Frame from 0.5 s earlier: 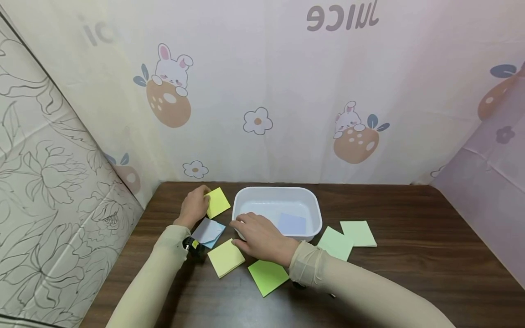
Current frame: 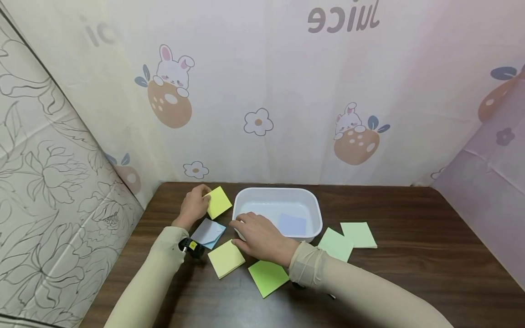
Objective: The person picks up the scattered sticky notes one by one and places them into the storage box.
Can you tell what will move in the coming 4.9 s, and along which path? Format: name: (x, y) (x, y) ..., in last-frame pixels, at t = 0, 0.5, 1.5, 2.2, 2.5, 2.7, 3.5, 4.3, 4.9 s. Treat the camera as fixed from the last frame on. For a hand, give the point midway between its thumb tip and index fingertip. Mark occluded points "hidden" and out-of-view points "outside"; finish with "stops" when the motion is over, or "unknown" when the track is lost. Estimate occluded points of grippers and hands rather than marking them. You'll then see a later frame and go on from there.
bright yellow sticky note pad: (218, 202) (216, 201) (211, 202) (215, 201) (216, 199) (217, 199) (223, 198) (229, 198) (235, 199)
left hand: (216, 194) (214, 192) (209, 192) (213, 192) (214, 190) (215, 189) (223, 188) (231, 188) (237, 190)
right hand: (238, 234) (235, 235) (229, 233) (231, 227) (231, 226) unknown

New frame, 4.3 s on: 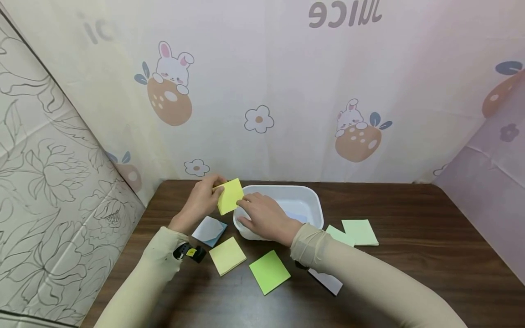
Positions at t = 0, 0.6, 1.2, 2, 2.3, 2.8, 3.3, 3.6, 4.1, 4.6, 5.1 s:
bright yellow sticky note pad: (230, 196) (236, 197) (242, 197) (249, 199) (251, 199) (253, 202) (255, 206) (256, 208) (257, 212) stops
left hand: (231, 186) (237, 188) (243, 187) (251, 189) (253, 190) (257, 193) (260, 196) (260, 199) (261, 202) stops
right hand: (245, 212) (252, 206) (259, 202) (269, 204) (273, 205) (279, 208) stops

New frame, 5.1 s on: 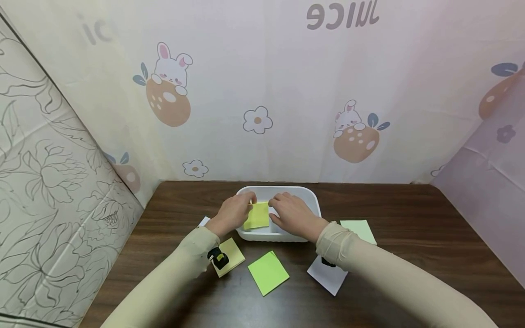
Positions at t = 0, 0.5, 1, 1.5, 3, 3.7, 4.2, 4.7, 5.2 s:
left hand: (261, 206) (262, 207) (262, 206) (262, 206) (267, 207) (270, 205) (271, 206) (274, 208) (276, 210)
right hand: (278, 212) (277, 212) (278, 212) (279, 213) (279, 214) (283, 213) (284, 213) (285, 214) (289, 216)

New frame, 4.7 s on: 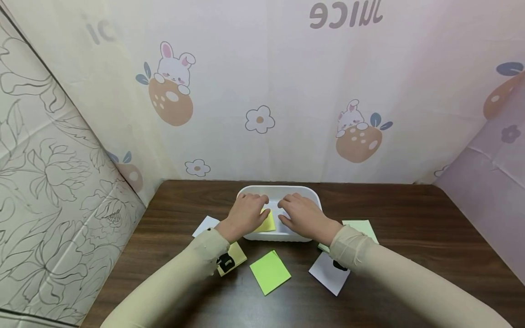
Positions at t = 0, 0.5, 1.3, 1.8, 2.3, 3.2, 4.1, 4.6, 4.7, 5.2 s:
left hand: (276, 208) (278, 209) (283, 213) (287, 217) (292, 221) (297, 225) (305, 229) (309, 230) (311, 230) (316, 236)
right hand: (287, 214) (291, 216) (295, 219) (301, 219) (309, 219) (319, 214) (338, 213) (347, 216) (349, 217) (359, 220)

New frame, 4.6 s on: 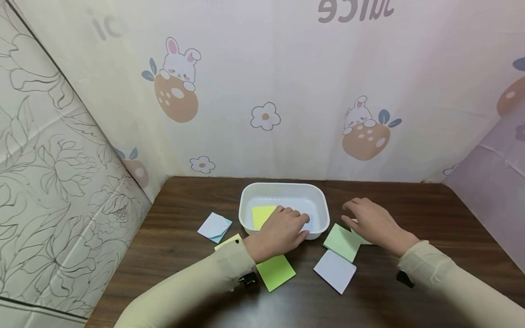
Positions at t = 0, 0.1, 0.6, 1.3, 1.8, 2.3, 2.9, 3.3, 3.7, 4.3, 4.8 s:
pale green sticky note pad: (363, 239) (363, 239) (363, 239) (363, 239) (367, 231) (370, 235) (370, 234) (371, 228) stops
left hand: (315, 228) (316, 229) (321, 234) (333, 243) (334, 246) (333, 248) (337, 251) (338, 250) (342, 252) stops
right hand: (353, 215) (355, 216) (366, 219) (373, 229) (372, 231) (376, 230) (379, 226) (378, 220) (378, 220) (377, 215) (375, 215)

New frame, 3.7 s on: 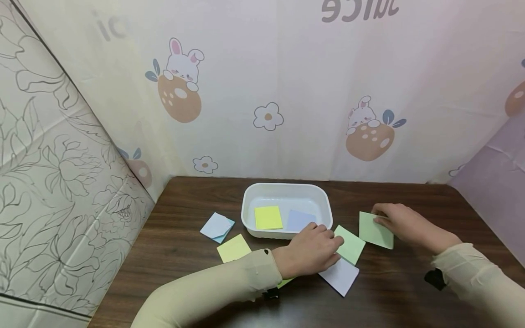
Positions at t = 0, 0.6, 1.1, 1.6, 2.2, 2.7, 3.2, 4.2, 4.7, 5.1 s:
pale green sticky note pad: (376, 230) (375, 225) (374, 226) (372, 223) (368, 223) (366, 223) (364, 223) (357, 224) stops
left hand: (345, 253) (347, 251) (347, 250) (345, 248) (345, 244) (343, 242) (341, 240) (334, 236) stops
right hand: (381, 221) (381, 217) (379, 216) (377, 213) (374, 213) (371, 213) (370, 214) (362, 215) (360, 214) (358, 214)

